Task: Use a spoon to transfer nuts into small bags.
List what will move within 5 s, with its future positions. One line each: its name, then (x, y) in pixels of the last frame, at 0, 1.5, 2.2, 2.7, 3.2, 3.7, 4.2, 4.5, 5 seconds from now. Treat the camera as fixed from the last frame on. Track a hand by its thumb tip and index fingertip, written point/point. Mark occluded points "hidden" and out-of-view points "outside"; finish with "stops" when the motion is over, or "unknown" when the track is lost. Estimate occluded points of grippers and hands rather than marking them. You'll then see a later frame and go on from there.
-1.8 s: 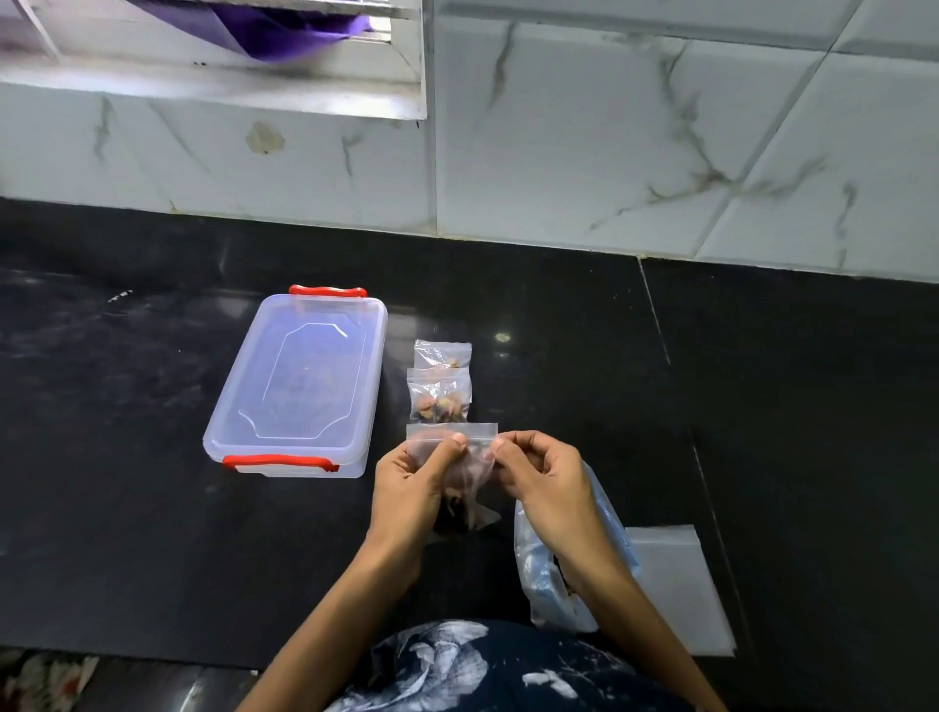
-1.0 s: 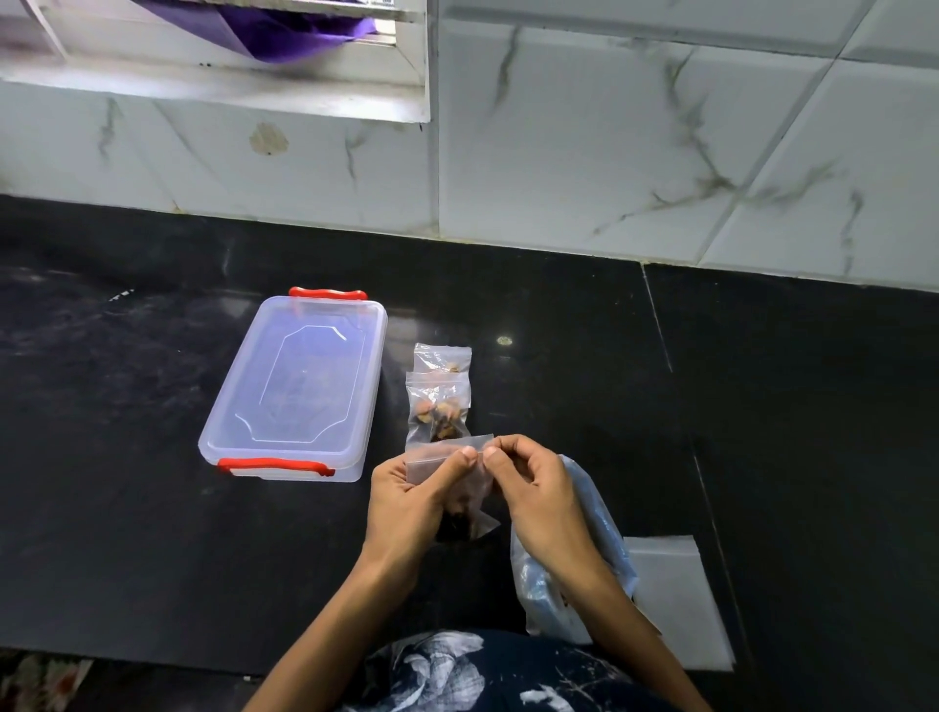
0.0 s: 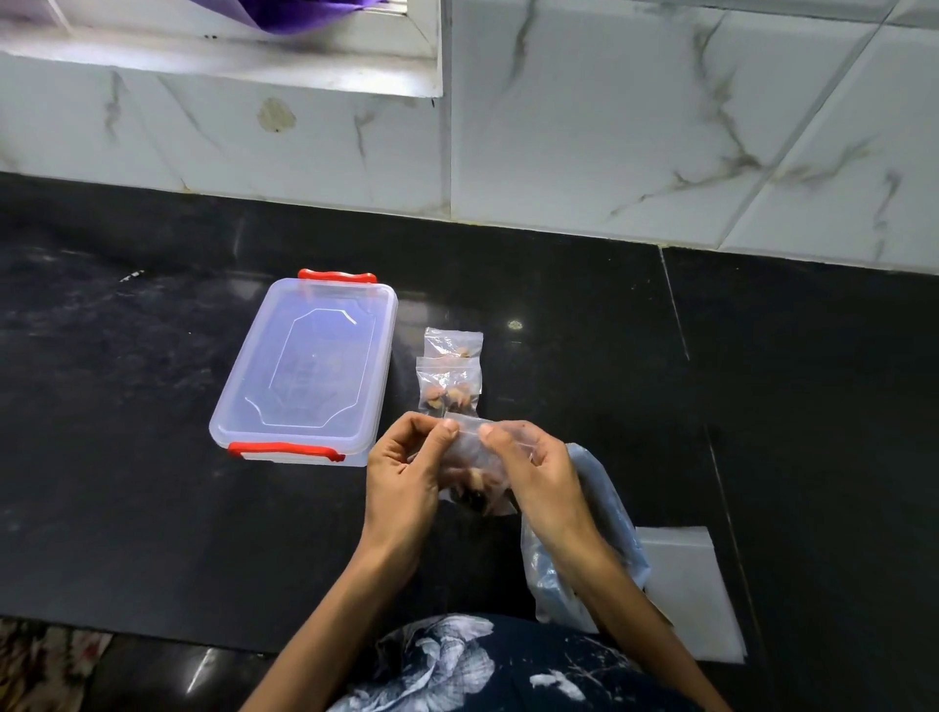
small clear zip bag of nuts: (478, 468) (458, 420) (448, 426) stops
small clear zip bag: (688, 593) (688, 593) (688, 593) (688, 593) (694, 593) (712, 597) (628, 544) (530, 558) (500, 507)
left hand: (454, 422)/(457, 439) (418, 417)/(423, 414) (427, 457)/(422, 439) (489, 459)/(487, 429) (522, 465)/(522, 439) (508, 483)/(507, 458) (579, 503)/(554, 485) (501, 502)/(510, 512) (493, 458)/(448, 399)
right hand: (482, 427)/(476, 435) (474, 429)/(468, 443) (501, 425)/(496, 420) (693, 513)/(709, 491) (687, 564)/(713, 567) (719, 567)/(732, 550) (639, 512)/(662, 495) (572, 483)/(570, 447) (520, 459)/(516, 458)

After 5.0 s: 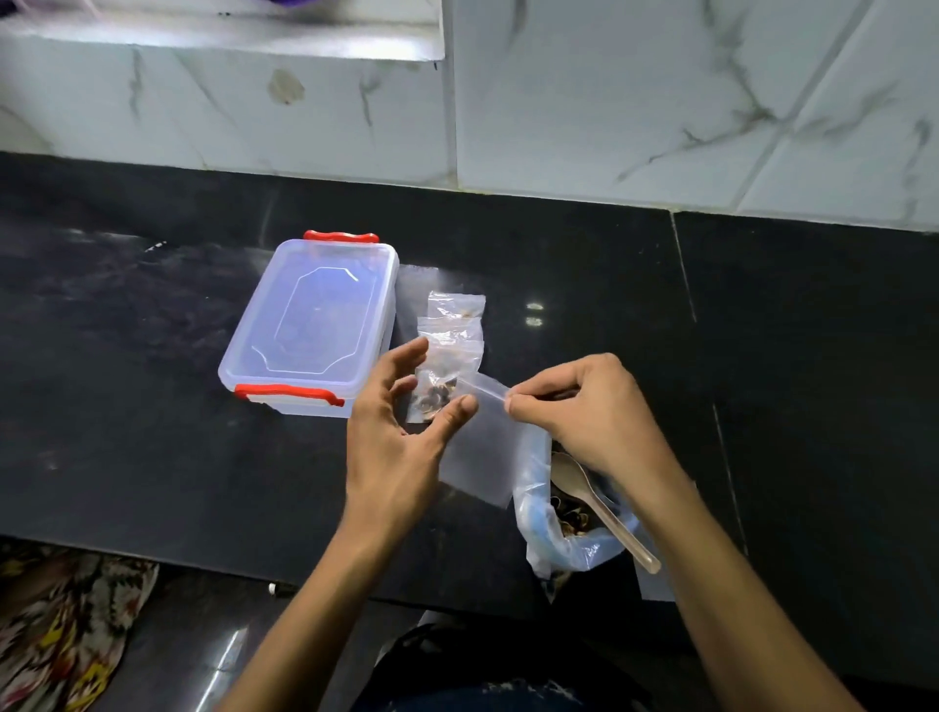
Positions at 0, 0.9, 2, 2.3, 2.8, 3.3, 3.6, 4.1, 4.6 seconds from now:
small clear zip bag: (484, 440) (480, 427) (502, 414) (508, 429) (516, 474) (506, 469) stops
wooden spoon: (602, 511) (602, 511) (602, 511) (602, 511) (602, 511) (602, 511) (605, 500) (602, 462) (578, 458)
left hand: (477, 392)/(434, 336) (484, 419)/(499, 430) (454, 415)/(468, 436) (457, 436)/(467, 460) (550, 545)/(531, 381) (546, 512)/(517, 430) (545, 485)/(518, 424) (553, 455)/(537, 420) (544, 447)/(536, 425)
right hand: (506, 398)/(501, 395) (493, 417)/(503, 437) (518, 454)/(517, 447) (523, 473)/(525, 406) (525, 508)/(537, 487) (619, 511)/(638, 507) (620, 518)/(617, 513) (601, 469)/(593, 492) (573, 464)/(571, 492)

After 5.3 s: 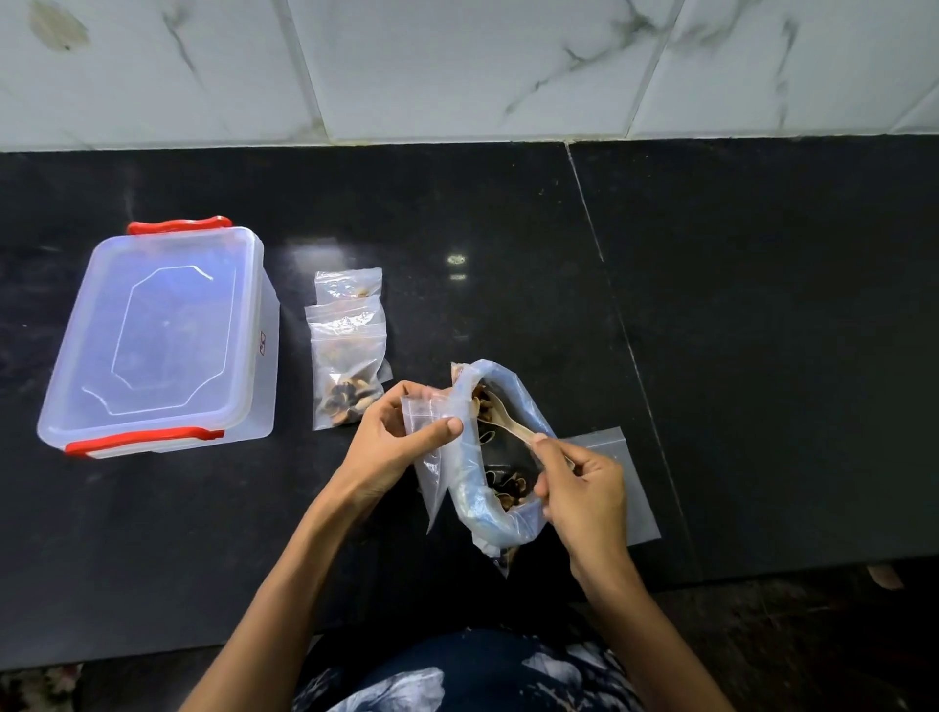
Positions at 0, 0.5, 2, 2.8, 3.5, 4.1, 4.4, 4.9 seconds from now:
small clear zip bag: (428, 461) (423, 453) (433, 421) (422, 431) (422, 438) (417, 457) (426, 467) (430, 469)
wooden spoon: (528, 436) (556, 458) (507, 419) (504, 432) (517, 427) (541, 440) (518, 478) (531, 468)
left hand: (461, 426)/(451, 404) (469, 479)/(431, 390) (456, 439)/(450, 401) (445, 426)/(441, 409) (447, 429)/(441, 410) (440, 446)/(436, 417) (450, 458)/(447, 442) (459, 453)/(458, 432)
right hand: (535, 434)/(517, 451) (585, 475)/(561, 496) (506, 430)/(501, 425) (512, 454)/(494, 439) (535, 445)/(507, 421) (567, 470)/(538, 442) (510, 523)/(498, 493) (545, 474)/(525, 456)

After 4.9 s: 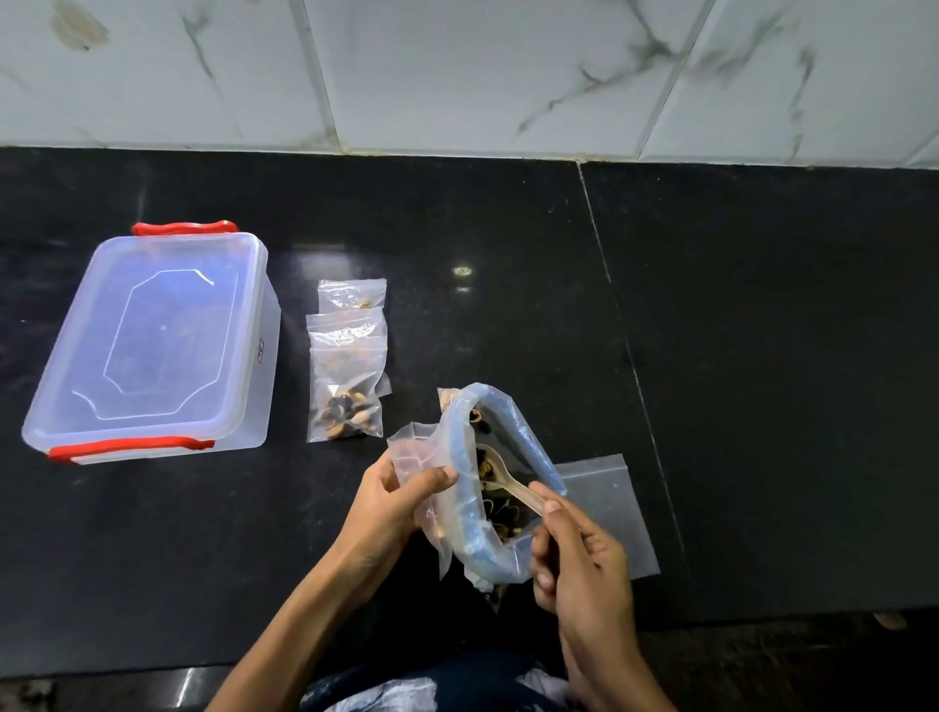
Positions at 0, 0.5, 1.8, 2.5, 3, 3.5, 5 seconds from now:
small clear zip bag: (424, 490) (421, 480) (427, 459) (404, 497) (419, 511) (414, 512) (414, 488)
wooden spoon: (528, 496) (540, 494) (476, 473) (539, 511) (511, 514) (495, 514) (506, 494)
left hand: (455, 477)/(454, 452) (458, 484)/(437, 447) (473, 472)/(435, 408) (448, 474)/(422, 452) (446, 484)/(449, 461) (442, 481)/(462, 472) (441, 450)/(455, 442)
right hand: (543, 502)/(522, 482) (553, 509)/(539, 478) (501, 513)/(456, 475) (517, 526)/(511, 511) (521, 526)/(503, 498) (497, 532)/(487, 494) (510, 510)/(502, 474)

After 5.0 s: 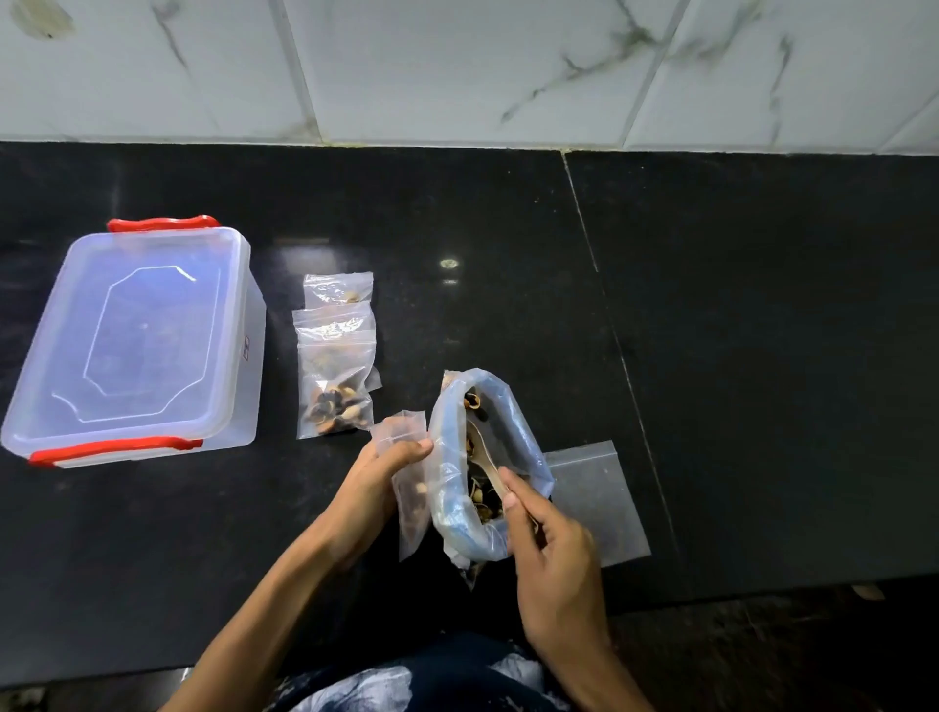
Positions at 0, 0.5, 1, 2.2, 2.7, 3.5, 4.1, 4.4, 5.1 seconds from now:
small clear zip bag: (408, 480) (403, 468) (411, 445) (416, 515) (408, 518) (416, 502) (406, 476) (412, 461) (371, 481)
wooden spoon: (499, 483) (525, 479) (545, 454) (528, 509) (518, 521) (549, 513) (539, 491) (465, 497) (557, 484)
left hand: (434, 441)/(448, 433) (435, 442)/(429, 420) (473, 454)/(424, 411) (445, 475)/(423, 459) (434, 473)/(424, 461) (457, 477)/(423, 460) (466, 461)/(406, 435) (466, 460)/(405, 408) (406, 479)/(343, 353)
right hand: (504, 498)/(495, 464) (543, 490)/(523, 468) (590, 484)/(562, 452) (523, 523)/(508, 497) (514, 543)/(501, 520) (570, 522)/(547, 504) (576, 513)/(553, 479) (480, 556)/(451, 488) (529, 456)/(541, 386)

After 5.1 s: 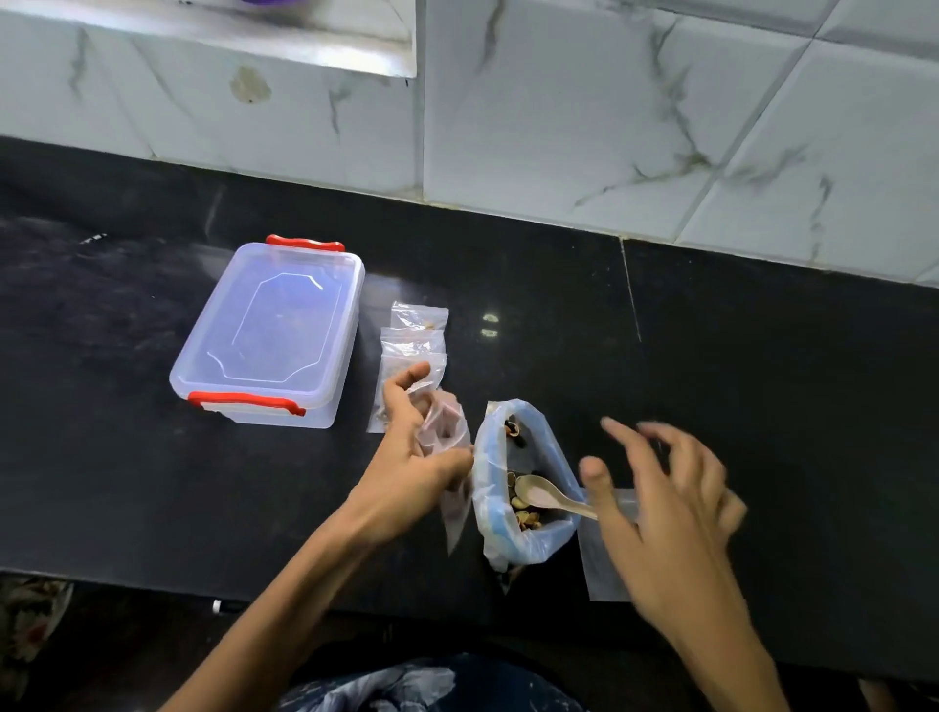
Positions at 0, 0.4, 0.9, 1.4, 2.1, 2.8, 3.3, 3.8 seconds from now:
small clear zip bag: (448, 460) (428, 422) (417, 422) (411, 410) (416, 395) (390, 353) (411, 370) (403, 401)
left hand: (477, 462)/(443, 358) (431, 405)/(464, 383) (429, 364)/(422, 367) (423, 362)/(434, 361) (404, 337)/(422, 352) (386, 377)/(378, 361) (388, 394)/(397, 369) (375, 417)/(377, 372)
right hand: (583, 453)/(591, 414) (459, 365)/(457, 386) (448, 359)/(439, 375) (436, 354)/(424, 364) (446, 345)/(434, 352) (427, 402)/(431, 379) (442, 392)/(432, 391) (429, 418)/(431, 405)

